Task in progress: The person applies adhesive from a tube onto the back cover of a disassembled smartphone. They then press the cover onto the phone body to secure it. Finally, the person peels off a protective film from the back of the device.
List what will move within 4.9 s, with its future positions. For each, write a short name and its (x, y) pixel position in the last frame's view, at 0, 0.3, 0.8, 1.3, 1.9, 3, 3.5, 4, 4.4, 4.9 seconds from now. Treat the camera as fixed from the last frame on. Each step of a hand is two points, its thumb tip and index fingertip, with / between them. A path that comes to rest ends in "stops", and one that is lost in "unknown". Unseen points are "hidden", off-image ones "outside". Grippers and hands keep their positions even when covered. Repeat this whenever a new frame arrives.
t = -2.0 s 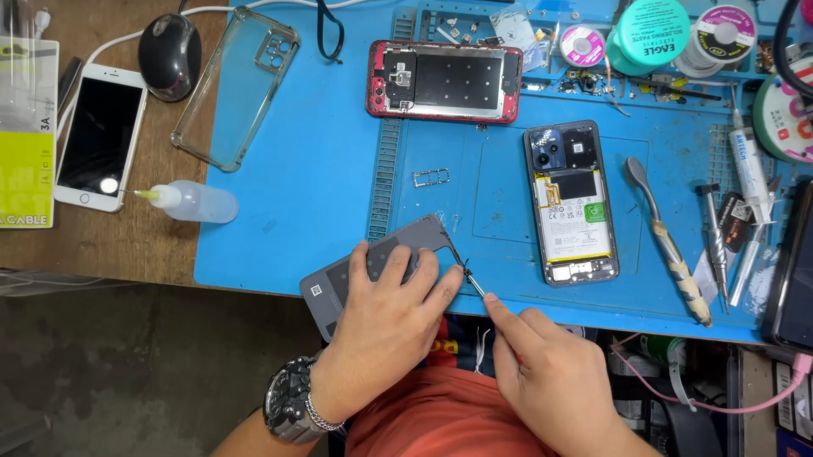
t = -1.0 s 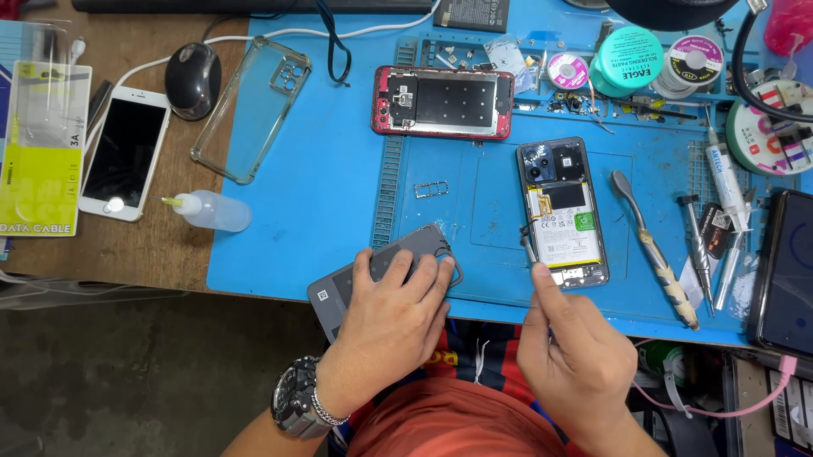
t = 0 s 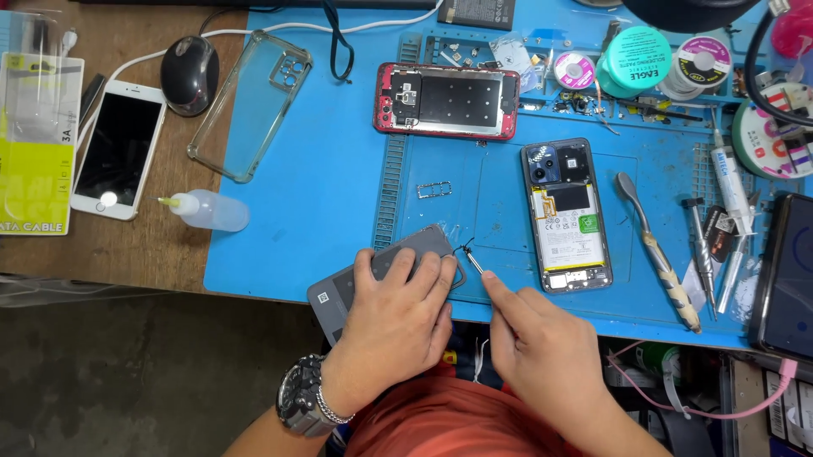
gray phone back cover: (384, 284) (383, 276) (396, 278) (396, 278) (396, 278) (379, 260) (373, 261) (368, 262) stops
metal tweezers: (486, 278) (550, 309) (555, 355) (685, 343) hidden (646, 278) stops
left hand: (450, 306)/(451, 258) (424, 291)/(453, 287) (511, 340)/(503, 338) (206, 415)/outside (262, 354)/(231, 385) (378, 295)/(382, 210) unknown
right hand: (503, 311)/(483, 274) (547, 325)/(540, 291) (553, 359)/(526, 331) (682, 371)/(676, 322) (574, 257)/(624, 221) (642, 408)/(649, 371) outside outside outside outside

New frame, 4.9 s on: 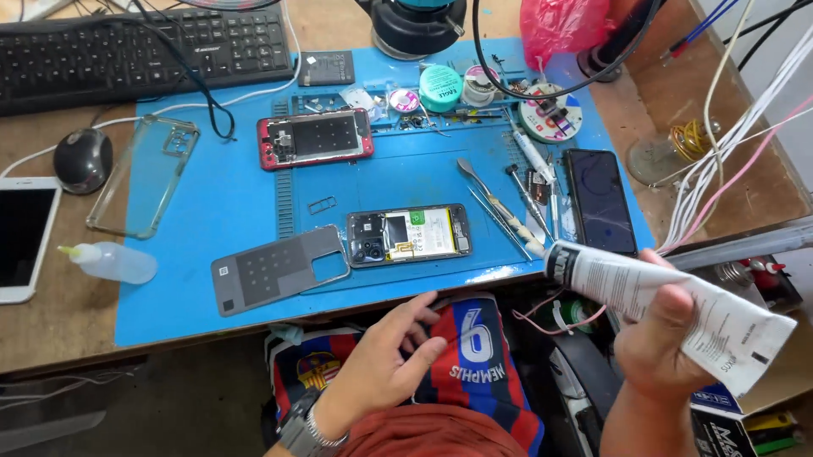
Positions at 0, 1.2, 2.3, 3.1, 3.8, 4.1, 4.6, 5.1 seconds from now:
white adhesive tube: (667, 308) (472, 258) (484, 239) (441, 192) (436, 197) (434, 199) (434, 204) (437, 211)
small white tube cap: (544, 256) hidden (393, 249) (278, 208) stops
left hand: (441, 343)/(436, 291) (397, 305)/(394, 290) (389, 257)/(387, 266) (272, 212)/(271, 191) (273, 218)/(276, 201) stops
right hand: (661, 290)/(698, 279) (479, 239)/(445, 248) (491, 232)/(455, 230) (423, 173)/(415, 210) (420, 183)/(418, 217) (415, 184)/(415, 211) (415, 189)/(416, 211) (418, 199)/(421, 218)

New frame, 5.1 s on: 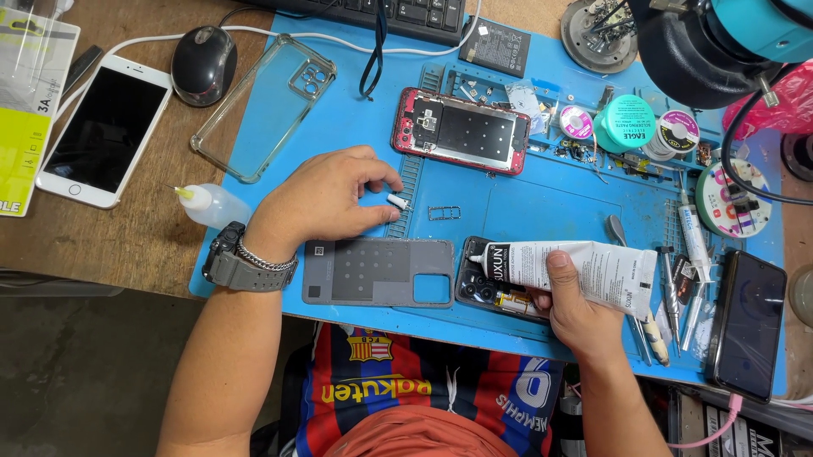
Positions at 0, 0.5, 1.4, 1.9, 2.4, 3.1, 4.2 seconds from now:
white adhesive tube: (568, 270) (561, 279) (562, 294) (561, 302) (578, 312) (598, 323) (590, 323)
right hand: (555, 250)/(540, 265) (549, 258)/(537, 275) (553, 272)/(540, 290) (550, 281)/(539, 304) (556, 291)/(551, 312) (578, 300)/(575, 316) (567, 304)/(563, 333)

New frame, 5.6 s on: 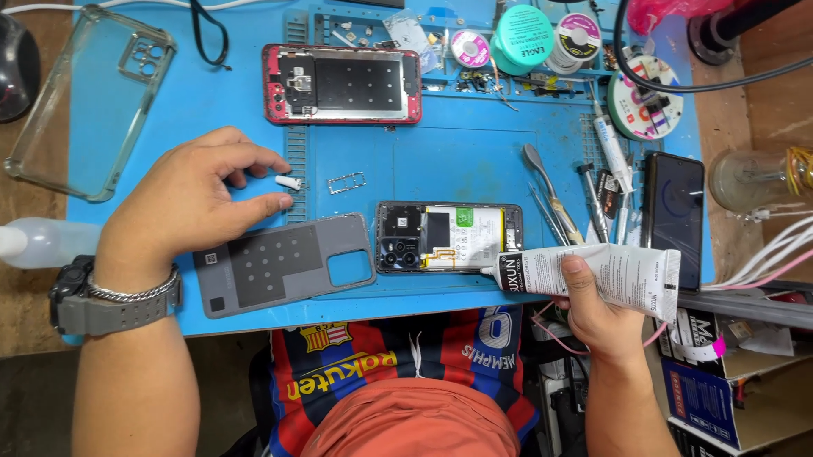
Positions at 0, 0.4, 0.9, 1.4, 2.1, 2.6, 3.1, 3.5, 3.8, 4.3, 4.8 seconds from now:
white adhesive tube: (587, 275) (602, 279) (616, 283) (627, 283) (635, 267) (636, 255) (636, 240) (637, 230) (637, 223) (637, 217) (630, 214)
right hand: (572, 260)/(574, 269) (588, 264)/(595, 262) (602, 267)/(608, 266) (614, 267)/(628, 264) (621, 250)/(636, 246) (620, 235)/(635, 238) (618, 222)/(634, 221) (619, 211)/(633, 211) (618, 203)/(631, 208) (616, 199)/(636, 198) (611, 199)/(645, 189)

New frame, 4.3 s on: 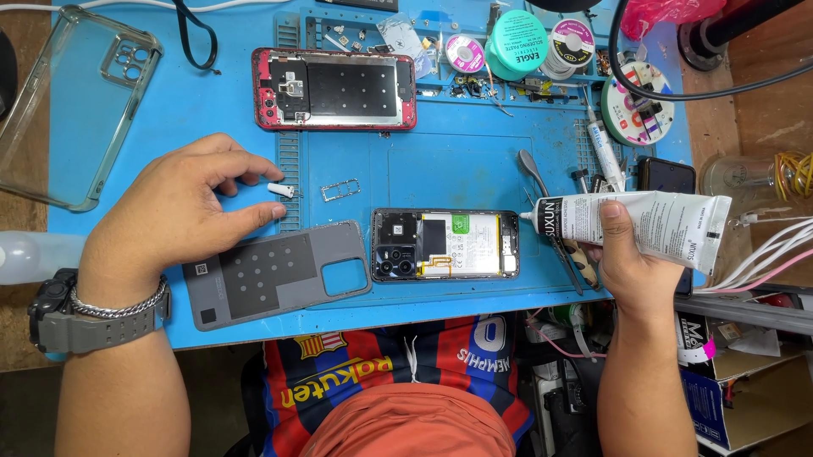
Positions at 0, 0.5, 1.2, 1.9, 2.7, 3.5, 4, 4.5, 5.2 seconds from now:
white adhesive tube: (630, 223) (623, 220) (610, 216) (599, 213) (576, 206) (496, 199) (500, 197) (512, 198) (527, 199)
right hand: (610, 205)/(629, 204) (604, 205)/(638, 195) (587, 202)/(637, 176) (574, 199)/(620, 168) (551, 197)/(582, 171) (471, 195)/(496, 158) (476, 192)/(514, 157) (490, 189)/(512, 163) (501, 188)/(508, 182)

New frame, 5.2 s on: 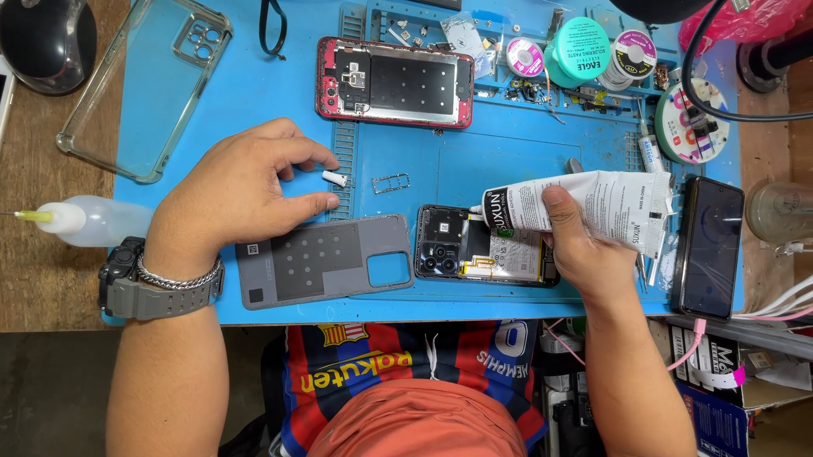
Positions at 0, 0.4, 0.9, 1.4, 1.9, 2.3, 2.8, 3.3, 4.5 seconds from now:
white adhesive tube: (577, 208) (563, 209) (580, 211) (598, 213) (619, 218) (632, 222) (653, 227) (675, 234) (616, 299)
right hand: (551, 195)/(557, 189) (540, 199)/(558, 175) (556, 202)/(574, 180) (573, 200)/(587, 211) (595, 200)/(600, 212) (606, 206)/(626, 206) (626, 212)/(678, 189) (650, 219)/(709, 201) (613, 291)/(579, 260)

